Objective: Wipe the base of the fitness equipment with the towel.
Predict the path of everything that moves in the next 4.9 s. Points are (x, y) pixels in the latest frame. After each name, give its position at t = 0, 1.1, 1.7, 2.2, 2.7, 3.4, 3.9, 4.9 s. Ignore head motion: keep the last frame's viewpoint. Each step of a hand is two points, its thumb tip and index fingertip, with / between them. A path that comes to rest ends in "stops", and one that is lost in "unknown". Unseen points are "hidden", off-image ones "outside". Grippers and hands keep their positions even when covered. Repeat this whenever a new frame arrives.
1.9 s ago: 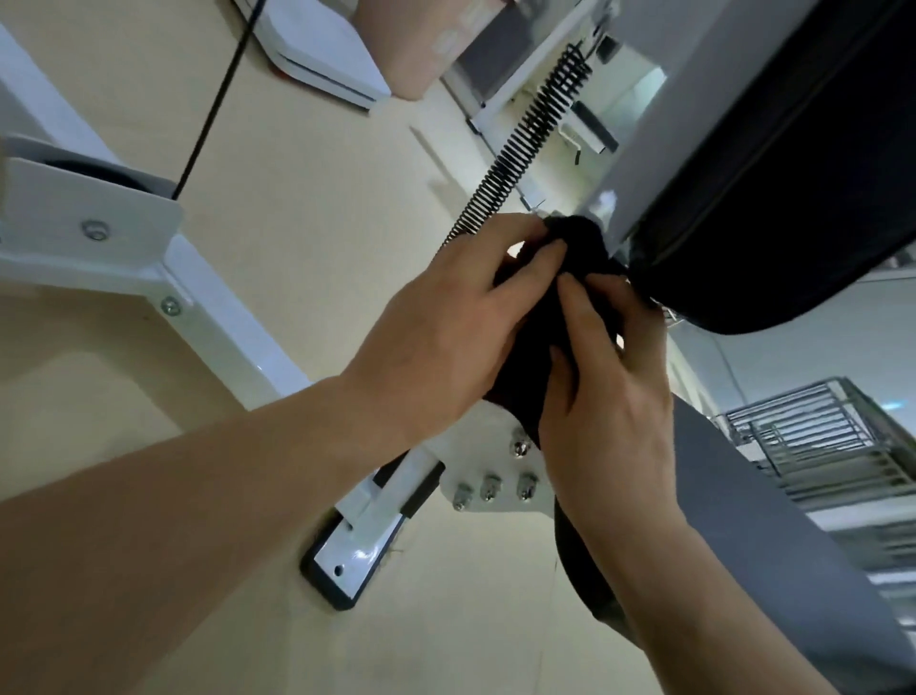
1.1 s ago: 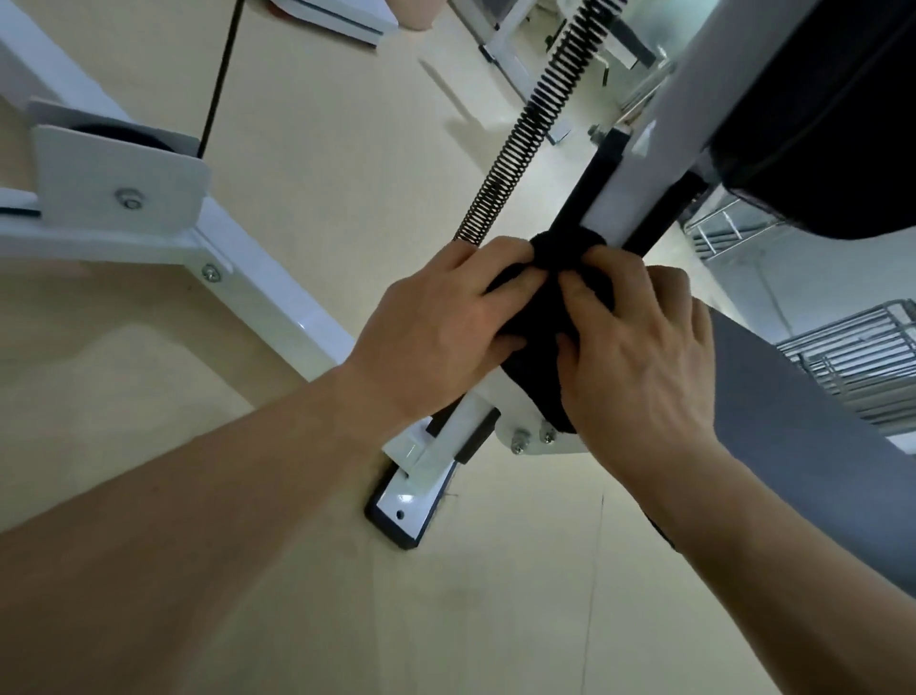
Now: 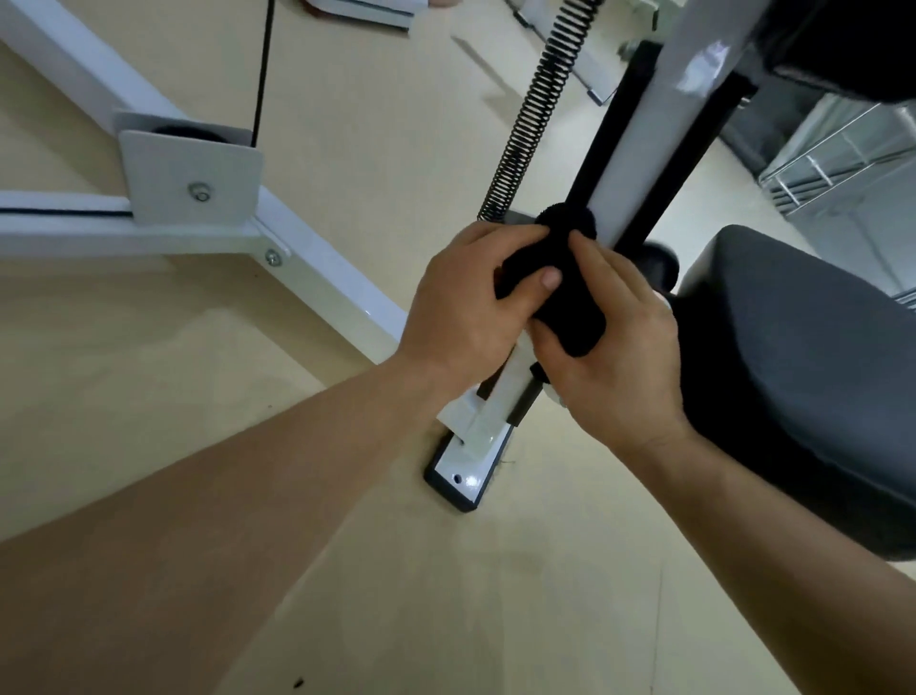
black towel: (561, 279) (590, 285) (573, 257) (523, 281) (460, 262) (591, 268) (580, 319) (529, 368)
left hand: (549, 267)/(545, 222) (609, 305)/(579, 266) (574, 274)/(551, 264) (532, 265)/(505, 270) (457, 259)/(435, 259) (583, 261)/(566, 241) (575, 340)/(557, 330) (519, 355)/(503, 346)
right hand: (538, 310)/(577, 231) (535, 479)/(533, 428) (499, 505)/(493, 454) (520, 470)/(521, 421) (531, 506)/(532, 458) (488, 523)/(486, 484) (500, 513)/(503, 477) (500, 503)/(499, 464)

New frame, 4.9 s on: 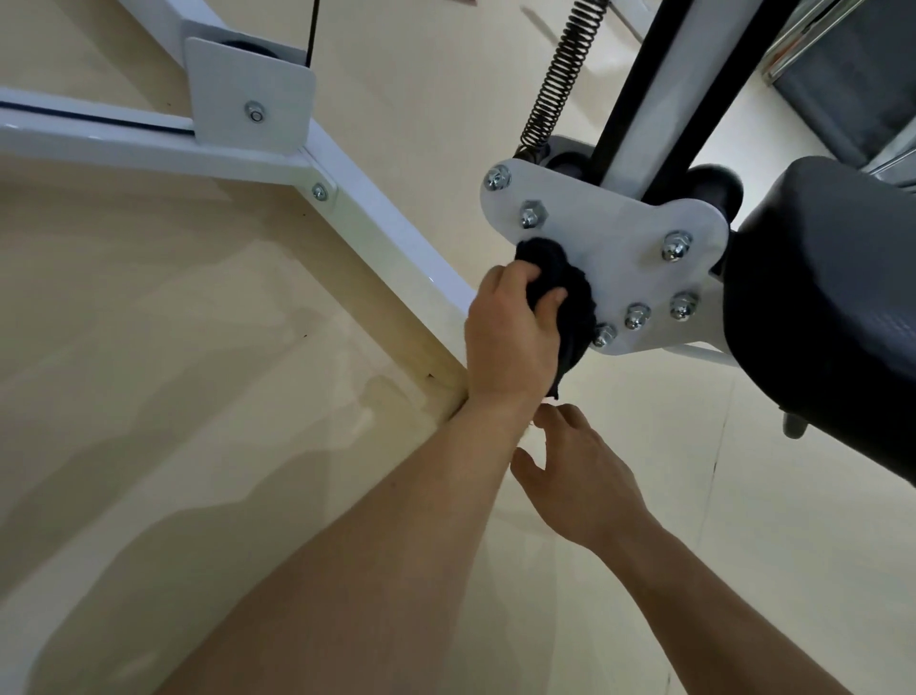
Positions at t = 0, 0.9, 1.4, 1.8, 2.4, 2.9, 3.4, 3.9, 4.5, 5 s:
black towel: (561, 301) (726, 192) (628, 302) (604, 368) (656, 366) (596, 372) (606, 350) (634, 350) (618, 360) (620, 365)
left hand: (551, 286)/(535, 277) (696, 225)/(703, 204) (610, 318)/(615, 311) (613, 343)/(596, 323) (490, 300)/(507, 302) (506, 304)/(525, 300) (512, 315)/(524, 307) (506, 318)/(519, 312) (499, 317)/(511, 309) (512, 323)/(523, 316)
right hand: (518, 441)/(521, 406) (547, 432)/(557, 399) (608, 406)/(618, 369) (587, 388)/(639, 327) (665, 376)/(729, 354) (612, 374)/(639, 356) (632, 325)/(657, 323) (668, 334)/(696, 343) (636, 359)/(661, 343) (639, 366)/(668, 348)

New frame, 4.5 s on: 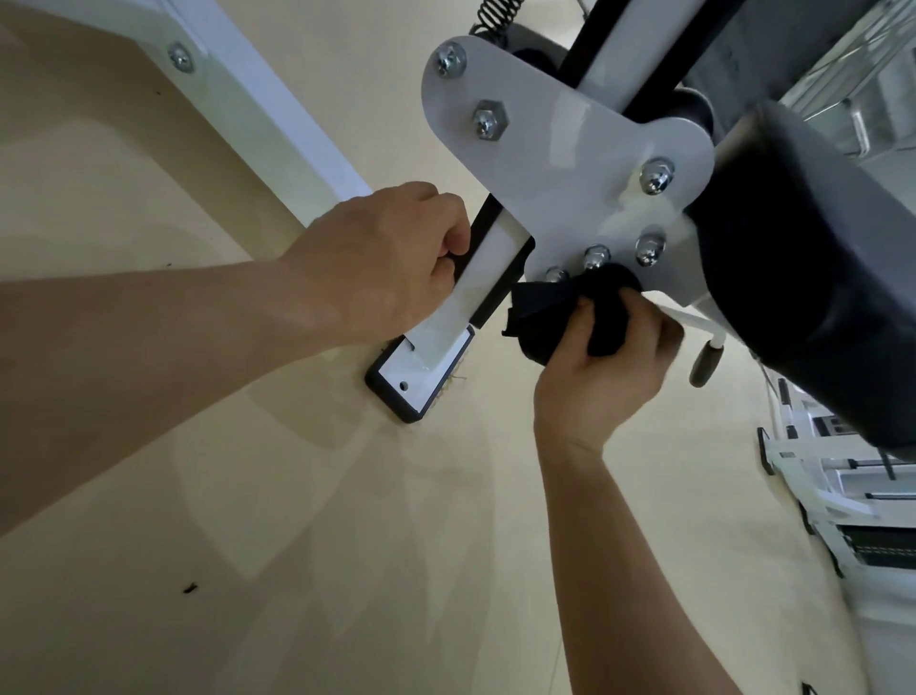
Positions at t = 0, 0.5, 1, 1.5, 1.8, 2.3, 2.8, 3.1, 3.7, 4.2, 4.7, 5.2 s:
black towel: (568, 311) (572, 316) (447, 374) (487, 278) (498, 274) (485, 266) (485, 266) (449, 323) (429, 323) (407, 295) (303, 180) (293, 267)
left hand: (445, 252)/(458, 243) (462, 261)/(473, 253) (459, 328)/(469, 286) (471, 233)/(455, 221) (483, 240)/(496, 237) (468, 257)/(499, 230) (459, 273)/(496, 227) (408, 327)/(463, 281) (406, 339)/(423, 283) (392, 289)/(405, 248) (282, 149)/(282, 141) (273, 240)/(275, 237)
right hand: (589, 309)/(614, 293) (594, 317)/(623, 299) (457, 363)/(475, 330) (495, 312)/(505, 279) (463, 343)/(498, 289) (457, 339)/(485, 267) (454, 343)/(488, 271) (454, 392)/(456, 320) (406, 394)/(424, 325) (399, 352)/(417, 281) (298, 246)/(311, 157) (304, 316)/(303, 239)

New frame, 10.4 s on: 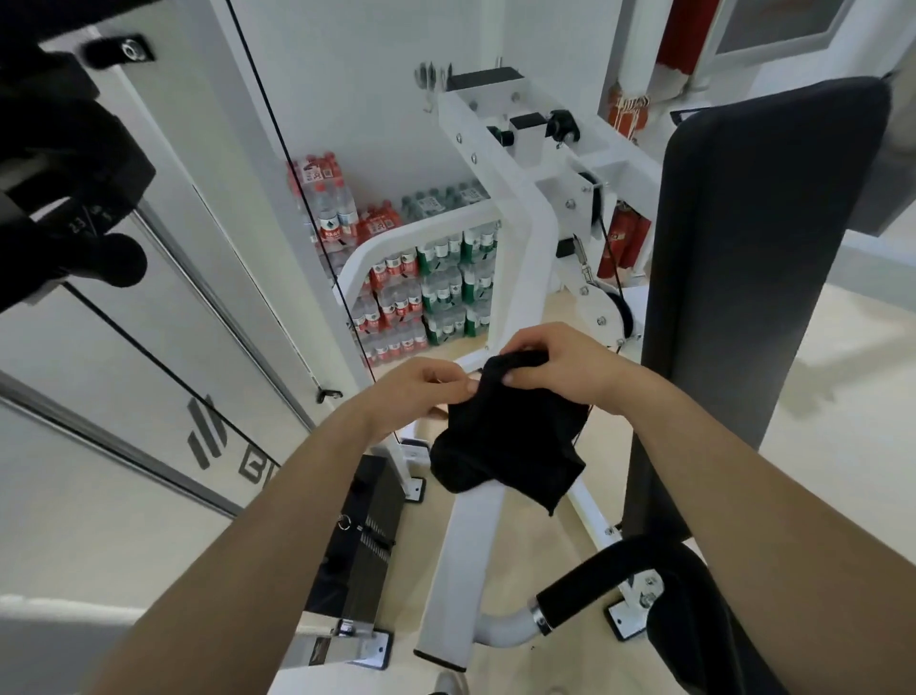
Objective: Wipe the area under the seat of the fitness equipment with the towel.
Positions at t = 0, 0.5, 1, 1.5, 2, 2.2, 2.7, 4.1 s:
black towel: (511, 430) (505, 403) (508, 387) (535, 280) (513, 375) (514, 361) (538, 254) (498, 411)
left hand: (477, 386)/(474, 405) (471, 348)/(473, 326) (500, 384)/(508, 380) (529, 281)/(531, 284) (506, 377)/(509, 364) (511, 361)/(508, 355) (537, 252)/(530, 253) (493, 414)/(495, 395)
right hand: (499, 377)/(496, 366) (541, 343)/(541, 357) (509, 388)/(520, 377) (539, 282)/(540, 282) (513, 383)/(513, 368) (521, 359)/(523, 351) (551, 245)/(554, 251) (510, 401)/(520, 389)

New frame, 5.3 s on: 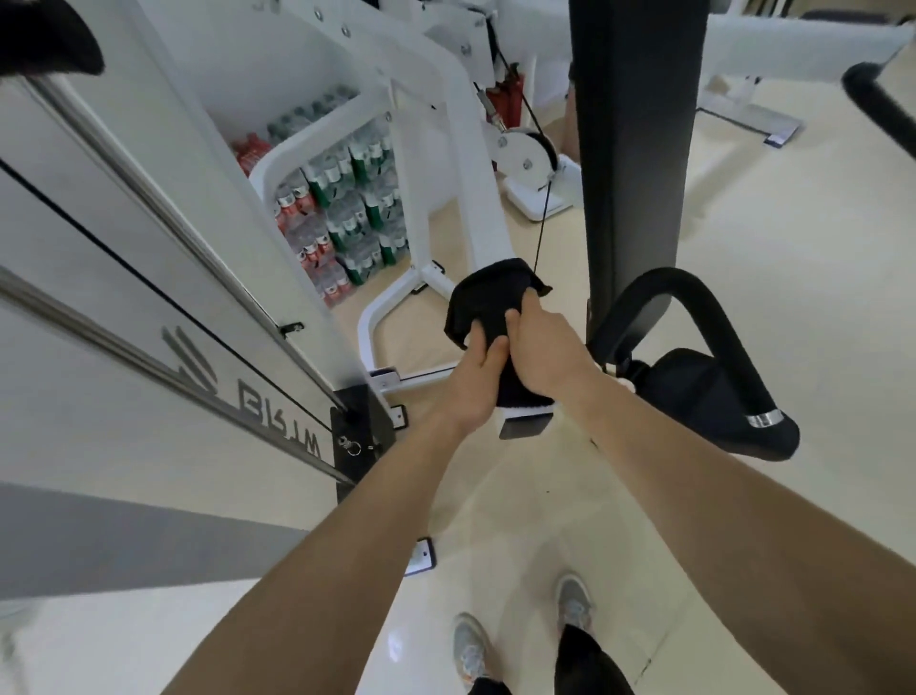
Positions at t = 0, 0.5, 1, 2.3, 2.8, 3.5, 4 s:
black towel: (497, 315) (522, 425) (534, 394) (551, 390) (530, 364) (525, 375) (518, 389)
left hand: (503, 333)/(485, 310) (498, 413)/(486, 380) (567, 394)/(566, 355) (537, 362)/(536, 321) (536, 361)/(534, 318) (511, 356)/(485, 311) (510, 395)/(500, 363)
right hand: (513, 308)/(528, 288) (544, 434)/(536, 440) (597, 429)/(592, 429) (586, 388)/(596, 414) (562, 404)/(562, 381) (533, 364)/(509, 338) (531, 391)/(528, 354)

